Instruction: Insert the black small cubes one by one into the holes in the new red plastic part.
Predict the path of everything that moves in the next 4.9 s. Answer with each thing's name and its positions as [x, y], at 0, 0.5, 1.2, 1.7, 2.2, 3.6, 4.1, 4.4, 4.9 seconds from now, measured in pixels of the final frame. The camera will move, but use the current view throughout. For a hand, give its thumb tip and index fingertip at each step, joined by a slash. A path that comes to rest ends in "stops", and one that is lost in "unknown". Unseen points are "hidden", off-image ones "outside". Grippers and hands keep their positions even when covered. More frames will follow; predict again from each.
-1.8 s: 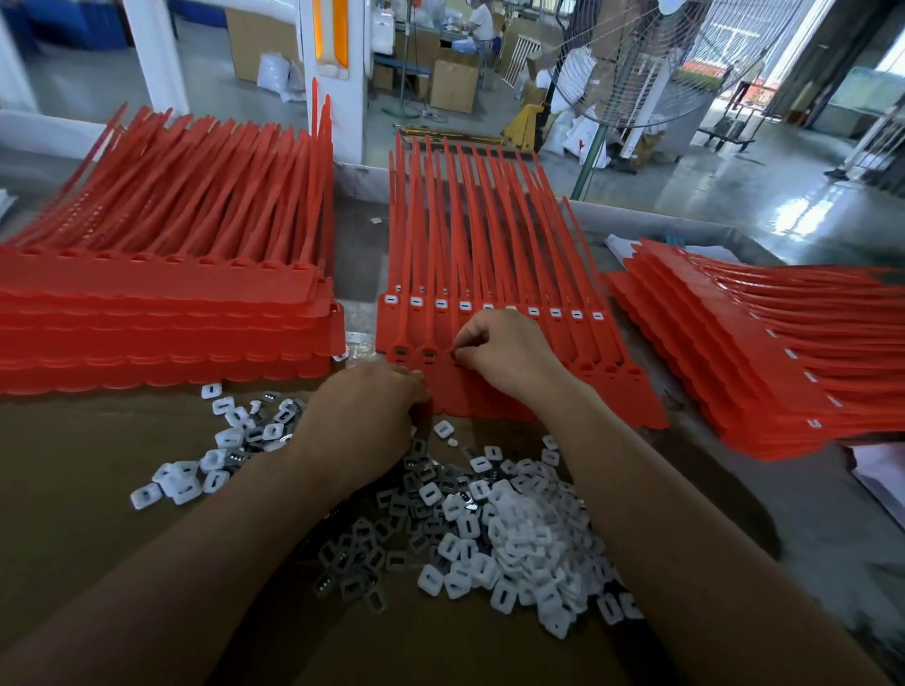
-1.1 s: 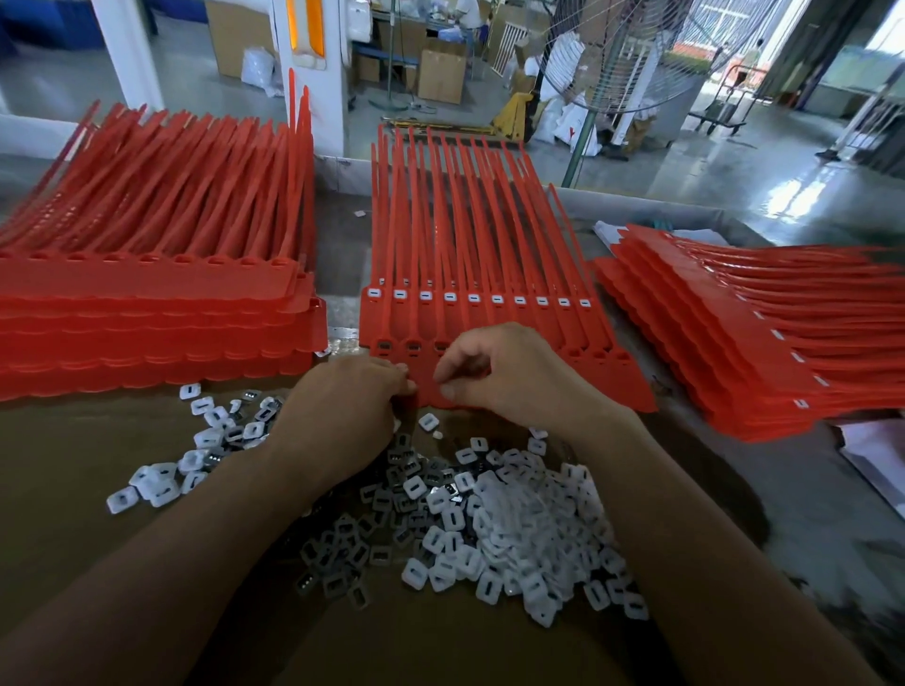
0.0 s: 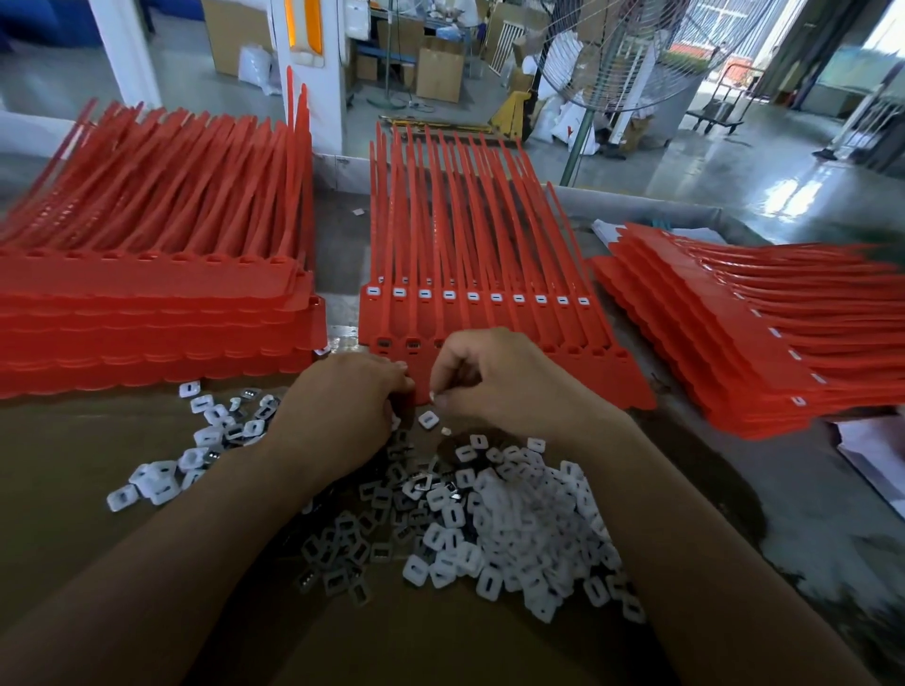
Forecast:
small black insert: [433, 397] [484, 333] [465, 344] [468, 342] stops
small black insert: hidden hidden hidden hidden hidden [407, 436] [455, 356] [506, 327] [499, 339]
left hand: [392, 387]/[430, 357] [390, 380]/[433, 347] [394, 386]/[429, 355] [391, 381]/[431, 351] [391, 379]/[430, 358] [403, 369]/[425, 355] [388, 375]/[429, 348] stops
right hand: [428, 398]/[425, 392] [486, 330]/[478, 332] [471, 338]/[459, 339] [466, 334]/[460, 336] [473, 305]/[471, 331] [403, 438]/[398, 430] [452, 353]/[448, 361] [509, 322]/[496, 330] [502, 334]/[492, 339]

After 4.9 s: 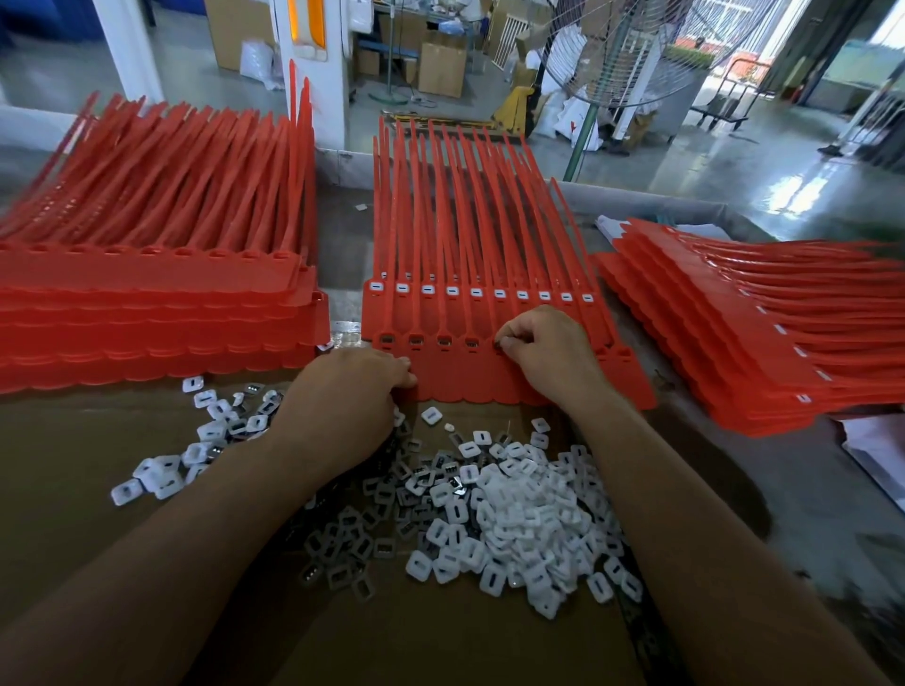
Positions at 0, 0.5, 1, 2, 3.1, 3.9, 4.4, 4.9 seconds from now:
small black insert: hidden hidden hidden hidden [419, 457] [522, 320] [525, 338] [523, 341]
right hand: [502, 336]/[491, 341] [497, 337]/[494, 332] [512, 324]/[495, 321] [395, 485]/[389, 462] [414, 465]/[404, 448] [519, 325]/[514, 317] [527, 330]/[514, 332] [519, 337]/[517, 334]

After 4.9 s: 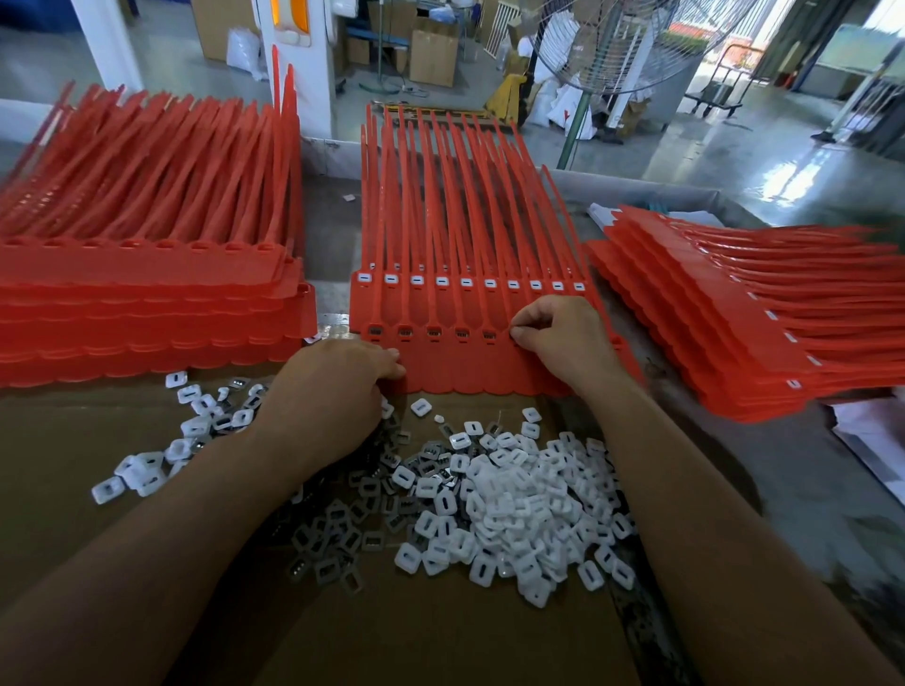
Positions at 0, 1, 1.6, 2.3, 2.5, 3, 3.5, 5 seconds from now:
small black insert: hidden [421, 430] [415, 396] [480, 321] [521, 297] [540, 327] [537, 333] [538, 336]
right hand: [509, 328]/[507, 325] [412, 434]/[409, 428] [411, 399]/[419, 401] [475, 325]/[474, 316] [519, 299]/[514, 287] [546, 318]/[530, 320] [536, 335]/[527, 329] [385, 433]/[382, 420]

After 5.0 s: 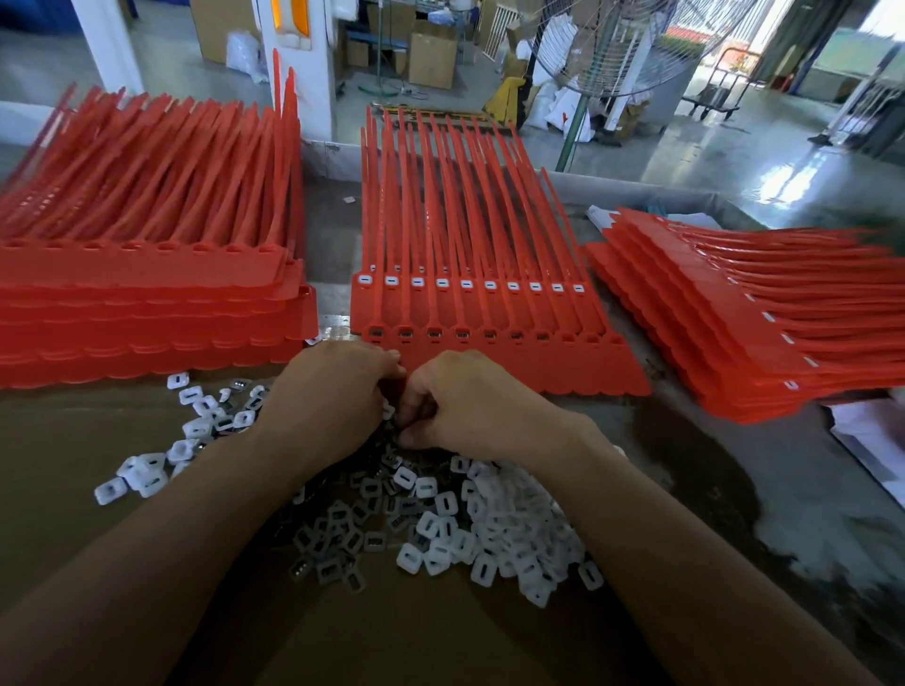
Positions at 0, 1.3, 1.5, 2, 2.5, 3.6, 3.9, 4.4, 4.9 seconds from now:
small black insert: [397, 434] [565, 309] [565, 330] [563, 338] [564, 336] [569, 342] stops
small black insert: hidden hidden hidden hidden hidden hidden hidden [428, 453] [484, 339]
right hand: [389, 435]/[385, 422] [575, 307]/[554, 298] [570, 325]/[553, 321] [564, 339]/[551, 332] [564, 334]/[556, 326] [414, 466]/[405, 454] [413, 457]/[415, 448] [428, 453]/[411, 448] [475, 338]/[476, 343]

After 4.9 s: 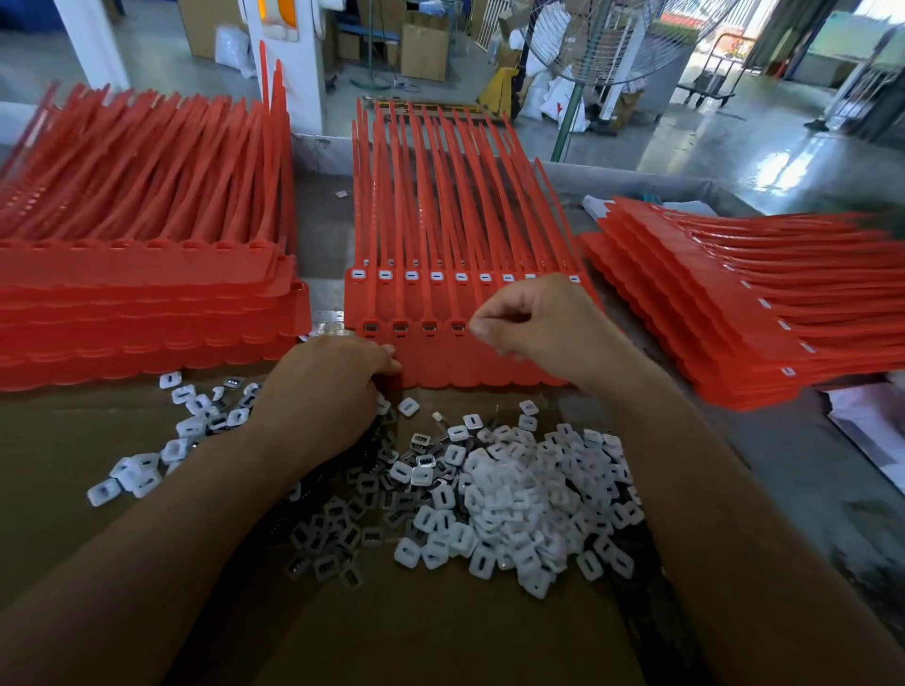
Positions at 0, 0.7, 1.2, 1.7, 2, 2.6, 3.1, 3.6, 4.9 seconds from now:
small black insert: [472, 327] [580, 324] [580, 327] [583, 325] [582, 327] stops
small black insert: hidden hidden hidden hidden hidden [413, 442] [422, 421] [589, 303] [598, 326]
left hand: [364, 365]/[410, 337] [365, 362]/[409, 334] [367, 359]/[410, 330] [365, 361]/[409, 335] [366, 362]/[409, 333] [364, 367]/[405, 338] [364, 370]/[408, 343] [362, 369]/[403, 343] [344, 359]/[382, 346]
right hand: [465, 327]/[466, 332] [583, 320]/[572, 321] [580, 330]/[571, 327] [580, 326]/[573, 316] [517, 320]/[514, 314] [404, 439]/[398, 427] [415, 420]/[418, 412] [596, 298]/[583, 296] [604, 324]/[589, 323]

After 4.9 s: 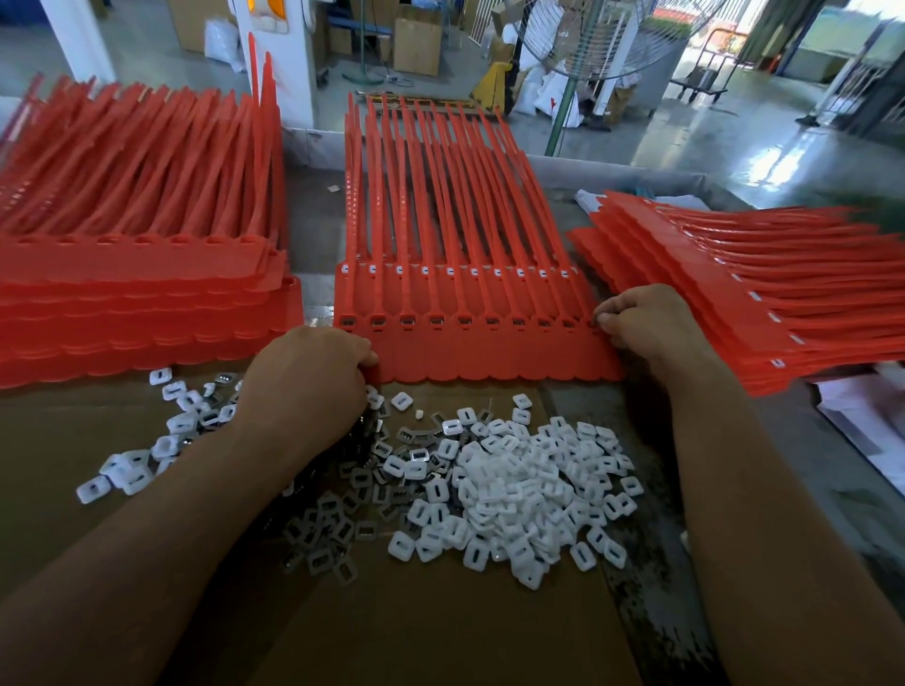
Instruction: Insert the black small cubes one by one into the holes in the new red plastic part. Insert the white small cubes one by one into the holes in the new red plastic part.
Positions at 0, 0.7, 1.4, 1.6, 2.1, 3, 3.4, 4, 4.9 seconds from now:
small white insert: hidden hidden hidden [420, 475] [414, 479] [431, 368] [402, 339] [365, 324] [361, 324]
left hand: [341, 355]/[379, 342] [344, 358]/[379, 341] [352, 363]/[393, 336] [355, 361]/[397, 335] [354, 365]/[393, 336] [364, 367]/[405, 335] [373, 366]/[402, 349] stops
right hand: [600, 318]/[586, 317] [594, 326]/[581, 312] [472, 341]/[467, 341] [437, 401]/[433, 394] [396, 495]/[388, 463] [418, 390]/[415, 367] [396, 338]/[383, 333] [364, 319]/[352, 325] [365, 319]/[349, 329]

